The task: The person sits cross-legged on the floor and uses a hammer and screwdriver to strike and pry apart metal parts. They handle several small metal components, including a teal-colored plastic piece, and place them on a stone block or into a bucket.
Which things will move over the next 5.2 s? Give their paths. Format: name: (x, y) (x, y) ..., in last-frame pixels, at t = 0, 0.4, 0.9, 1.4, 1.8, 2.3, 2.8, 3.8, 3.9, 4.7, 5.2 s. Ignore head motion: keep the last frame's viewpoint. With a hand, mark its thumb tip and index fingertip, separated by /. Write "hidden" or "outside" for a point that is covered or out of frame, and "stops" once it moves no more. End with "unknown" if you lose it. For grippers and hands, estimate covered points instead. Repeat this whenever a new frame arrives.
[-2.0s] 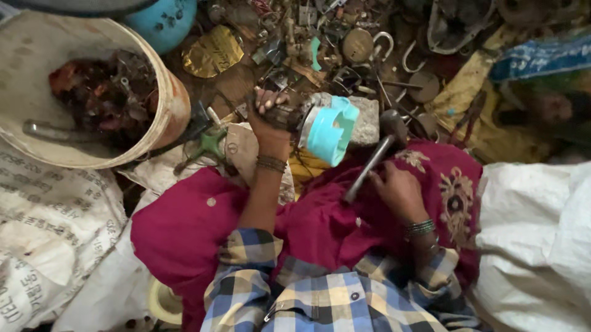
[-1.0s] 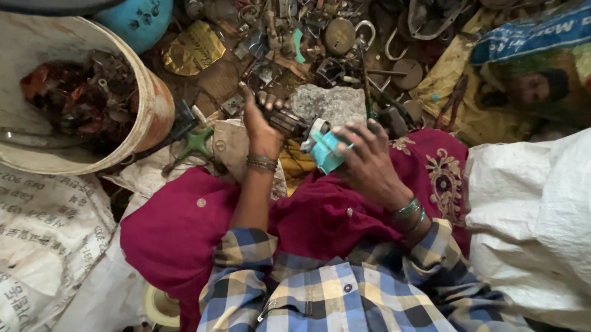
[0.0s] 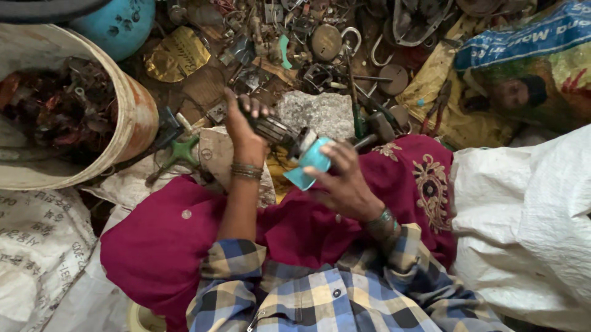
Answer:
motor armature with teal plastic housing: (295, 146) (302, 150) (299, 138) (291, 135) (269, 93) (230, 75) (195, 64) (157, 69) stops
dark wire coil: hidden hidden hidden hidden hidden hidden hidden (251, 122) (252, 122) (261, 115) (263, 115)
small black motor part: hidden hidden hidden hidden (356, 123) (350, 125) (345, 128) (395, 39) (381, 40) (352, 33) (345, 46)
left hand: (223, 88)/(245, 107) (222, 86)/(247, 109) (217, 88)/(242, 107) (214, 92)/(236, 105) (195, 113)/(209, 109) (192, 113)/(192, 103) (188, 110)/(192, 100) (236, 107)/(243, 107) (240, 108)/(245, 107) (250, 102)/(255, 101) (252, 103)/(257, 102)
right hand: (310, 187)/(329, 146) (348, 142)/(322, 140) (334, 156)/(344, 130) (313, 166)/(323, 125) (341, 123)/(357, 102) (337, 123)/(344, 103) (331, 128)/(334, 113) (383, 45)/(384, 33) (370, 44)/(370, 34) (346, 38)/(347, 30) (349, 41)/(343, 36)

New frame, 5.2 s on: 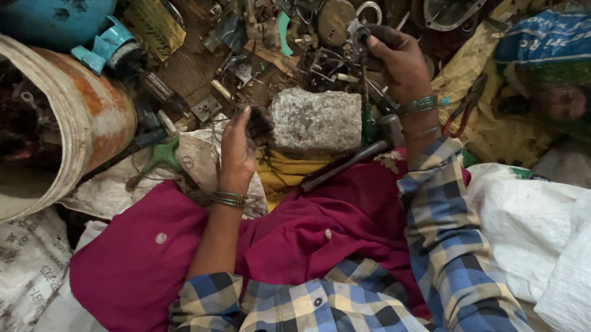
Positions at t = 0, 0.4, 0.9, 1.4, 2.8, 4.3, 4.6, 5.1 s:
small black motor part: (367, 44) (357, 51) (342, 58) hidden hidden hidden hidden hidden
green-handled screwdriver: (367, 111) (367, 111) (367, 111) (367, 111) (449, 127) (456, 131) stops
long dark metal rod: (385, 79) (385, 79) (385, 79) (385, 79) (385, 79) (430, 59) (435, 78) (444, 111)
left hand: (247, 110)/(253, 109) (254, 111)/(260, 111) (255, 110)/(261, 112) (253, 111)/(259, 112) (253, 109)/(259, 109) (253, 109)/(259, 107) (256, 108)/(261, 107) (259, 109)/(265, 105)
right hand: (372, 39)/(365, 29) (361, 48)/(353, 39) (334, 61)/(333, 50) (367, 68)/(379, 61) (451, 88)/(461, 82) (439, 83)/(449, 75) (397, 90)/(405, 84) (379, 99)/(383, 99)

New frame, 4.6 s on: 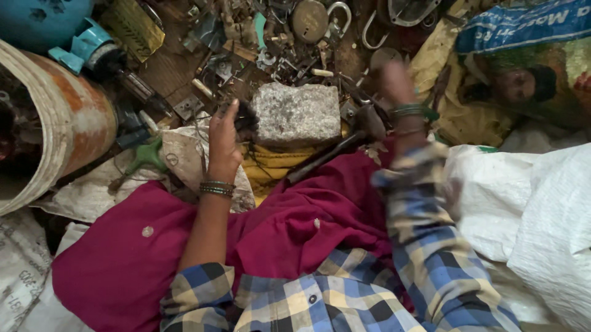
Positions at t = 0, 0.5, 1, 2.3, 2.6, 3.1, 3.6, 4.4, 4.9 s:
dark wire coil: (246, 118) (247, 118) (246, 116) (240, 114) (174, 110) hidden hidden hidden hidden
long dark metal rod: (398, 56) (403, 76) stops
left hand: (234, 101)/(240, 101) (238, 102)/(243, 98) (235, 100)/(241, 101) (231, 100)/(235, 96) (188, 106)/(175, 101) (234, 173)/(216, 145) (235, 159)/(217, 139) (230, 104)/(210, 71) (216, 47)/(187, 12)
right hand: (370, 80)/(377, 74) (354, 91)/(358, 91) (357, 78)/(364, 82) (391, 71)/(396, 66) (374, 79)/(380, 70) (359, 92)/(362, 82) (350, 91)/(349, 77) (341, 87)/(341, 74) (341, 90)/(342, 77)

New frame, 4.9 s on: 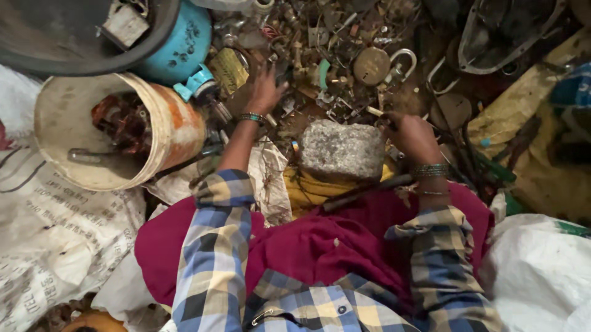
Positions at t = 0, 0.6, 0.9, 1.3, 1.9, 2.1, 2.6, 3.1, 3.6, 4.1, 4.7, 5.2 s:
brass ornamental stem piece: hidden hidden hidden hidden hidden (263, 44) (293, 107) (333, 174) (354, 220) (358, 221) (333, 203) (332, 201)
left hand: (286, 87)/(270, 61) (272, 68)/(265, 54) (279, 43)/(277, 24) (276, 39)/(269, 23) (277, 53)/(267, 45) (270, 41)/(264, 39) (276, 112)/(277, 103) (324, 191)/(326, 160) (329, 244)/(325, 216) (334, 242)/(332, 214) (325, 188)/(324, 172) (322, 182)/(327, 174)
right hand: (382, 130)/(386, 118) (381, 130)/(386, 120) (381, 130)/(385, 122) (383, 132)/(389, 124) (384, 132)/(387, 119) (384, 132)/(388, 119) (372, 119)/(373, 106) (365, 186)/(361, 174) (359, 213)/(358, 195) (362, 213)/(368, 198) (346, 225)/(340, 200) (338, 232)/(337, 199)

